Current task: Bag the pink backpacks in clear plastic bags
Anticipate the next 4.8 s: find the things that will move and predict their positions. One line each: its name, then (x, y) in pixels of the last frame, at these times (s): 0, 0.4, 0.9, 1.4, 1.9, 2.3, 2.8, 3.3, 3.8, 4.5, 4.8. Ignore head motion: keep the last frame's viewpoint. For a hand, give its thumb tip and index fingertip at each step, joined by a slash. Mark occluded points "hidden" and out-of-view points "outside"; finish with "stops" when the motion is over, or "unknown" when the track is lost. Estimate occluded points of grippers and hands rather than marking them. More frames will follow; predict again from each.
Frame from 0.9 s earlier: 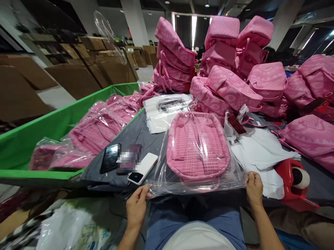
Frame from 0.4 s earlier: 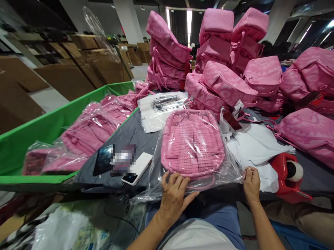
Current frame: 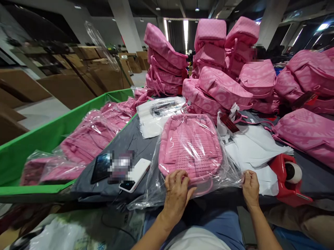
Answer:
left hand: (191, 186)/(190, 181) (185, 188)/(188, 192) (188, 175)/(187, 179) (190, 173)/(185, 181) (190, 172)/(186, 180) (191, 173)/(184, 182) (191, 174)/(185, 180) (192, 172)/(183, 180) (189, 174)/(187, 179) (190, 175)/(188, 178) (169, 183)/(171, 184)
right hand: (246, 170)/(244, 174) (246, 170)/(244, 173) (252, 175)/(250, 177) (241, 168)/(241, 173) (257, 174)/(259, 176) (313, 188)/(311, 193) (300, 185)/(300, 192) (291, 201)/(293, 215) (203, 185)/(212, 182) (202, 179)/(206, 174) (202, 179)/(206, 172)

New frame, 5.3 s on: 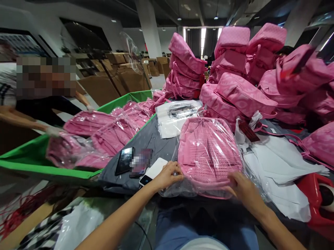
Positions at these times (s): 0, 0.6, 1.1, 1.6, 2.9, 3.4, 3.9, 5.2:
pink backpack in clear plastic bag: (209, 153) (202, 153) (201, 153) (210, 153) (210, 152) (221, 156) (117, 112) hidden
left hand: (185, 177)/(182, 180) (183, 174)/(180, 176) (181, 172)/(178, 177) (183, 176)/(182, 178) (180, 151)/(177, 156) (196, 164)/(191, 148) (52, 153)/(40, 139) (200, 154)/(200, 146)
right hand: (224, 186)/(230, 185) outside outside (223, 193)/(229, 201) (258, 179)/(264, 173) unknown

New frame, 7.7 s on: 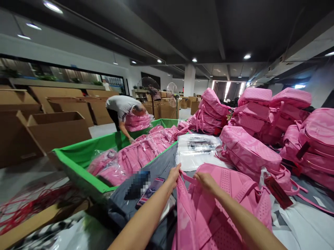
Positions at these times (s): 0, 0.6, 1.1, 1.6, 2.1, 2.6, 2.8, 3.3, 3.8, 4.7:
pink backpack: (223, 212) (231, 234) (237, 238) (240, 233) (232, 211) (235, 218) (247, 216) (248, 240) (242, 247) (228, 225)
left hand: (185, 160)/(185, 167) (202, 162)/(197, 159) (206, 156)/(201, 157) (220, 171)/(219, 167) (258, 199)/(258, 195) (247, 193)/(252, 196) unknown
right hand: (193, 174)/(191, 178) (194, 166)/(191, 166) (202, 189)/(198, 189) (257, 202)/(257, 203) (259, 188)/(264, 194) (268, 219)/(278, 226) (273, 230)/(281, 232) (283, 213)/(286, 222) (267, 170)/(271, 177) (231, 177)/(233, 169)

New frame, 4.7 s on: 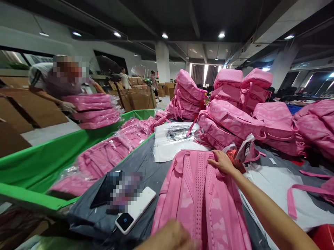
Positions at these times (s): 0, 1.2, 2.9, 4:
pink backpack: (200, 205) (201, 225) (203, 180) (196, 197)
right hand: (208, 158)/(210, 151) (210, 173)/(211, 169) (201, 191)/(195, 181) (193, 245)/(191, 243)

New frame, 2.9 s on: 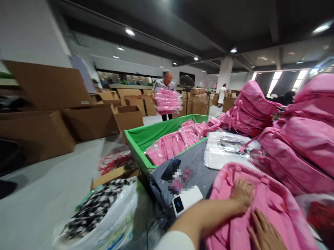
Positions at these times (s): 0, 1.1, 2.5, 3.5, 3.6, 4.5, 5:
pink backpack: (256, 219) (244, 236) outside outside outside (258, 231) (258, 231)
clear plastic bag: (229, 150) (229, 150) (229, 150) (229, 150) (229, 150) (228, 151) (236, 152)
left hand: (255, 195)/(255, 190) outside/(256, 233) (256, 233)/(256, 211) (260, 241)/(264, 224) (263, 249)/(265, 223) (252, 240)/(261, 223) (269, 239)/(264, 213)
right hand: (252, 233)/(245, 213) outside outside outside (306, 249)/outside (236, 155)/(239, 156) (272, 168)/(273, 170)

